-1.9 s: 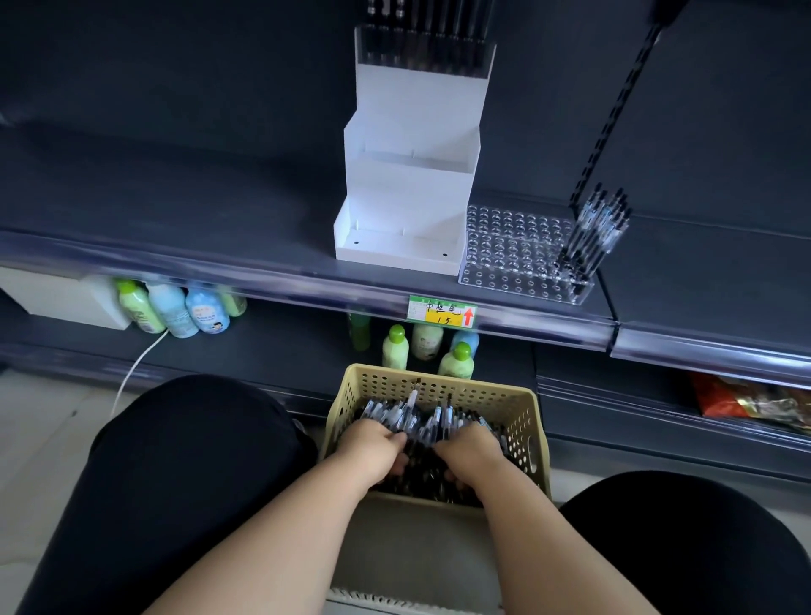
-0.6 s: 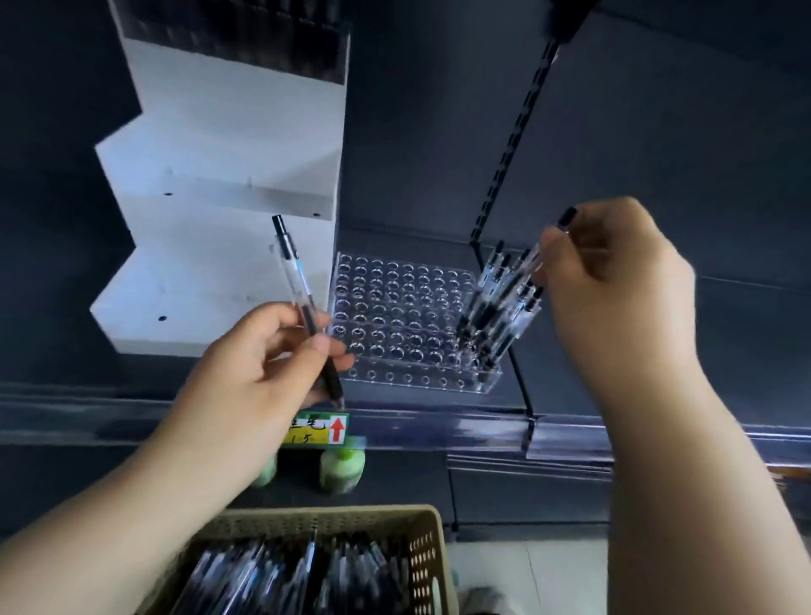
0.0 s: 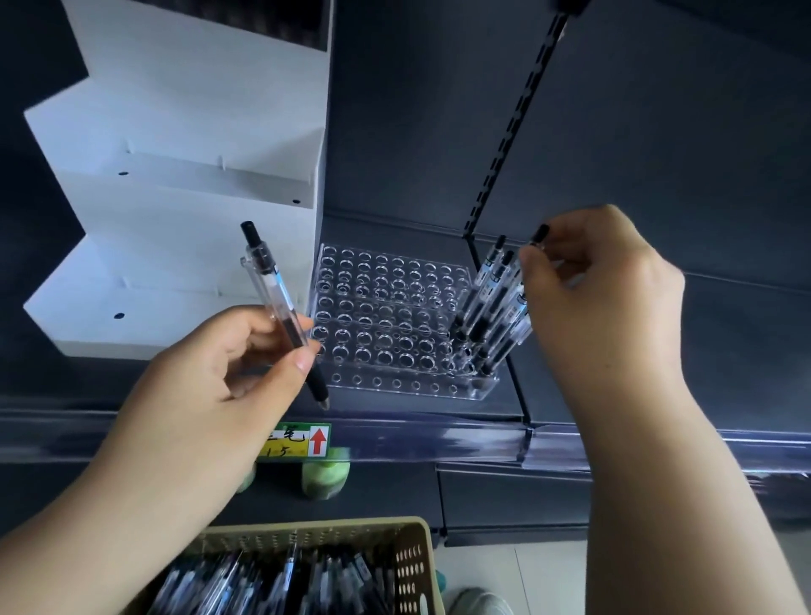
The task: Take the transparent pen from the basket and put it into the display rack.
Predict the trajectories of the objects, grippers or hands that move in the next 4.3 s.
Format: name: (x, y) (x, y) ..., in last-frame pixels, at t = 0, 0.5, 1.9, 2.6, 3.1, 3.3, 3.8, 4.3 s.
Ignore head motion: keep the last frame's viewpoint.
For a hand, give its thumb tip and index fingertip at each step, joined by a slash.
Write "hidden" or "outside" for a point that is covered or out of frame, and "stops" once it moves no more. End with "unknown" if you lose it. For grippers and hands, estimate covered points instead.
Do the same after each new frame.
transparent pen with black grip: (285, 314) (283, 307) (297, 312) (505, 286) (500, 317) (492, 316) (487, 322) hidden
transparent pen with black grip: (507, 285) (504, 283) (492, 316) hidden hidden hidden hidden hidden
left hand: (308, 364)/(321, 320) (307, 351)/(317, 317) (337, 344)/(325, 324) (498, 326)/(506, 311) (490, 351)/(492, 343) (485, 349)/(488, 345) (482, 352)/(478, 343) (339, 441)/(344, 387)
right hand: (527, 243)/(536, 230) (527, 242)/(532, 230) (509, 278)/(514, 259) (579, 264)/(571, 257) (591, 275)/(577, 267) (578, 288)/(568, 280) (577, 304)/(569, 293) (484, 398)/(478, 373)

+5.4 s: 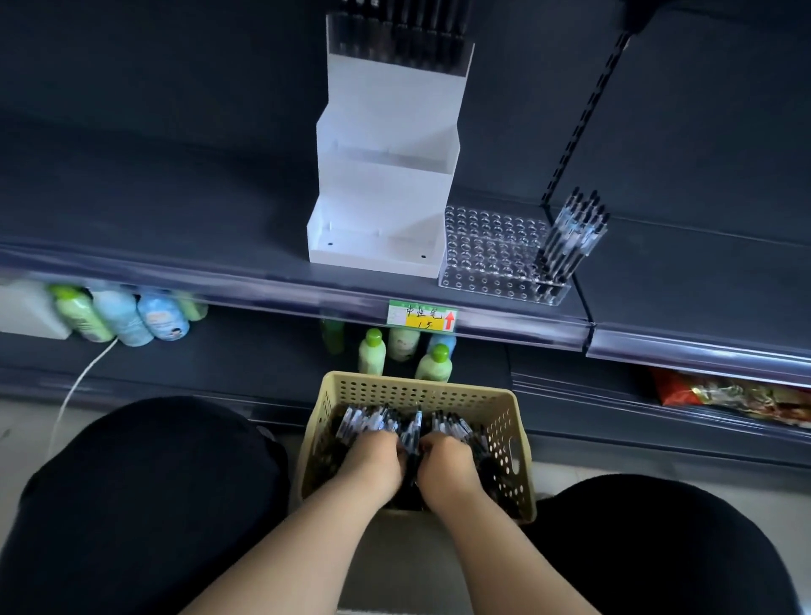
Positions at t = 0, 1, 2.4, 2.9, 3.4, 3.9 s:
transparent pen with black grip: hidden (411, 404) (478, 196) (455, 212) (495, 210) (549, 214)
transparent pen with black grip: hidden (427, 402) (567, 191) (545, 215) (546, 214) hidden
left hand: (396, 451)/(396, 452) (414, 446)/(412, 439) (487, 209)/(481, 176) (466, 223)/(452, 202) (492, 195)/(495, 201) (547, 210)/(548, 204)
right hand: (429, 458)/(417, 446) (412, 427)/(420, 433) (581, 169)/(584, 156) (575, 185)/(565, 179) (583, 189)/(570, 180) (597, 195)/(588, 185)

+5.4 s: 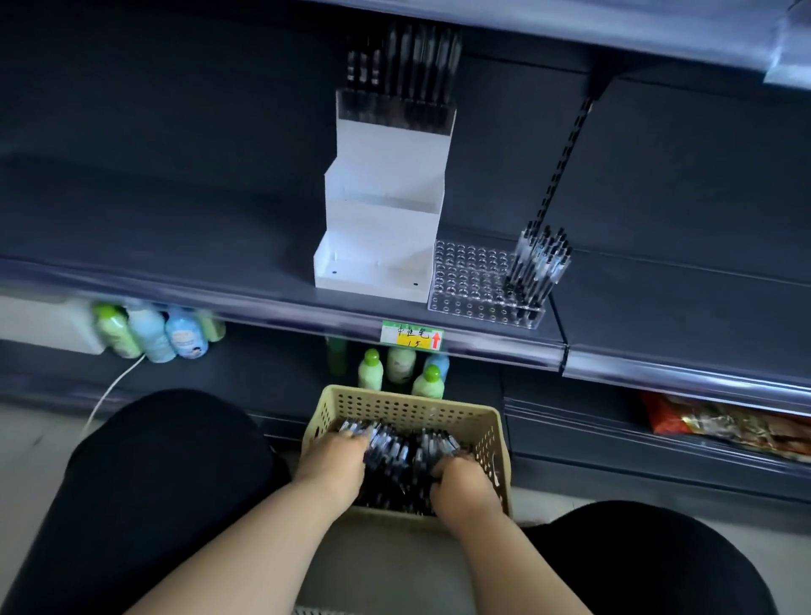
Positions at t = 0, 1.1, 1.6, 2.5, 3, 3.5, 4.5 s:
transparent pen with black grip: hidden hidden (386, 407) (453, 227) (453, 251) (455, 254) (518, 247)
transparent pen with black grip: hidden hidden (451, 409) (551, 223) (534, 240) (525, 254) hidden
left hand: (360, 452)/(369, 433) (358, 464)/(359, 459) (395, 442)/(385, 428) (464, 240)/(456, 227) (460, 250)/(461, 256) (463, 254)/(462, 259) (523, 252)/(523, 246)
right hand: (439, 483)/(433, 471) (391, 471)/(402, 475) (433, 417)/(430, 421) (558, 207)/(574, 198) (542, 216)/(538, 219) (530, 234)/(537, 222) (562, 230)/(556, 217)

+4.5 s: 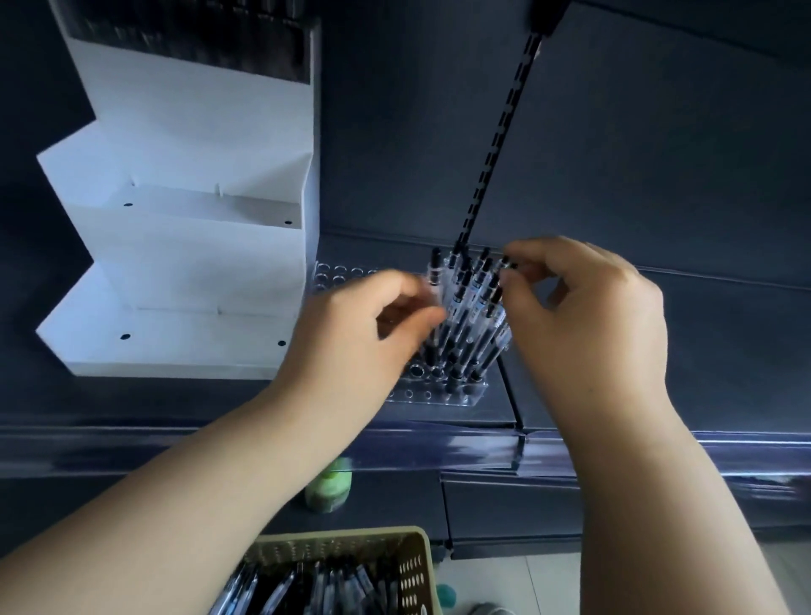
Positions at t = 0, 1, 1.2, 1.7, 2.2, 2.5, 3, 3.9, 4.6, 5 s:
transparent pen with black grip: hidden hidden hidden hidden hidden hidden outside (165, 559) (188, 255) (201, 274)
transparent pen with black grip: hidden hidden hidden hidden hidden hidden (313, 607) (377, 485) (446, 254) (429, 264)
left hand: (443, 312)/(444, 303) (324, 544)/(328, 505) outside/(270, 594) outside outside outside outside (271, 494)/(286, 453) (270, 293)/(260, 249) (276, 319)/(271, 273)
right hand: (511, 268)/(500, 243) (406, 432)/(392, 403) (368, 548)/(361, 515) outside outside outside outside (354, 480)/(390, 426) (473, 202)/(470, 207) (438, 215)/(433, 220)

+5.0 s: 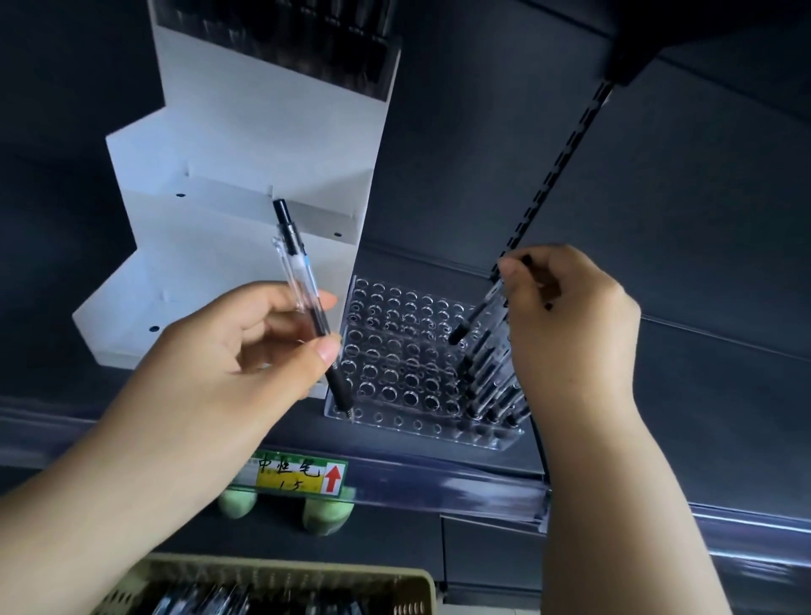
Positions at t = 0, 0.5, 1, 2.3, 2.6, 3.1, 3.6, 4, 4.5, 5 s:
transparent pen with black grip: (313, 308) (297, 288) (293, 281) (490, 331) (503, 349) hidden hidden hidden hidden hidden
transparent pen with black grip: (488, 302) (475, 316) (466, 331) hidden hidden hidden hidden hidden hidden hidden
left hand: (342, 347)/(339, 295) (322, 332)/(323, 282) (320, 325)/(320, 276) (471, 362)/(462, 351) (356, 435)/(369, 408) outside outside outside outside outside
right hand: (507, 254)/(499, 257) (479, 262)/(492, 254) (490, 277)/(496, 278) (580, 292)/(560, 293) (518, 387)/(504, 398) outside outside outside outside outside

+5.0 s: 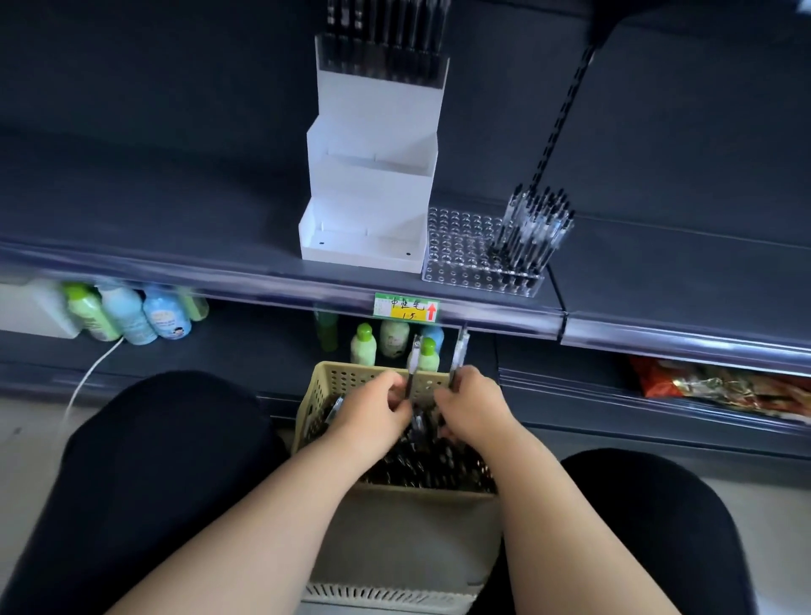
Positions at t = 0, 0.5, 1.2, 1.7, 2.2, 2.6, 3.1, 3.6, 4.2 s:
transparent pen with black grip: (413, 366) (441, 236) (470, 208) (458, 210) (458, 211) (459, 211) (493, 205) (517, 234) (512, 238)
transparent pen with black grip: (456, 363) (557, 220) (523, 196) (511, 210) (505, 215) (505, 215) hidden hidden hidden
left hand: (410, 401)/(411, 387) (449, 264)/(458, 234) (476, 225)/(477, 217) (464, 224)/(464, 222) (463, 225)/(465, 222) (465, 224)/(467, 221) (497, 220)/(499, 213) (512, 247)/(510, 249) (489, 239)/(487, 236)
right hand: (440, 387)/(446, 385) (528, 226)/(551, 220) (511, 197)/(534, 178) (508, 193)/(523, 192) (526, 188)/(509, 177) (540, 195)/(517, 183) (546, 192)/(527, 170) (552, 197)/(536, 172) (542, 192)/(524, 169)

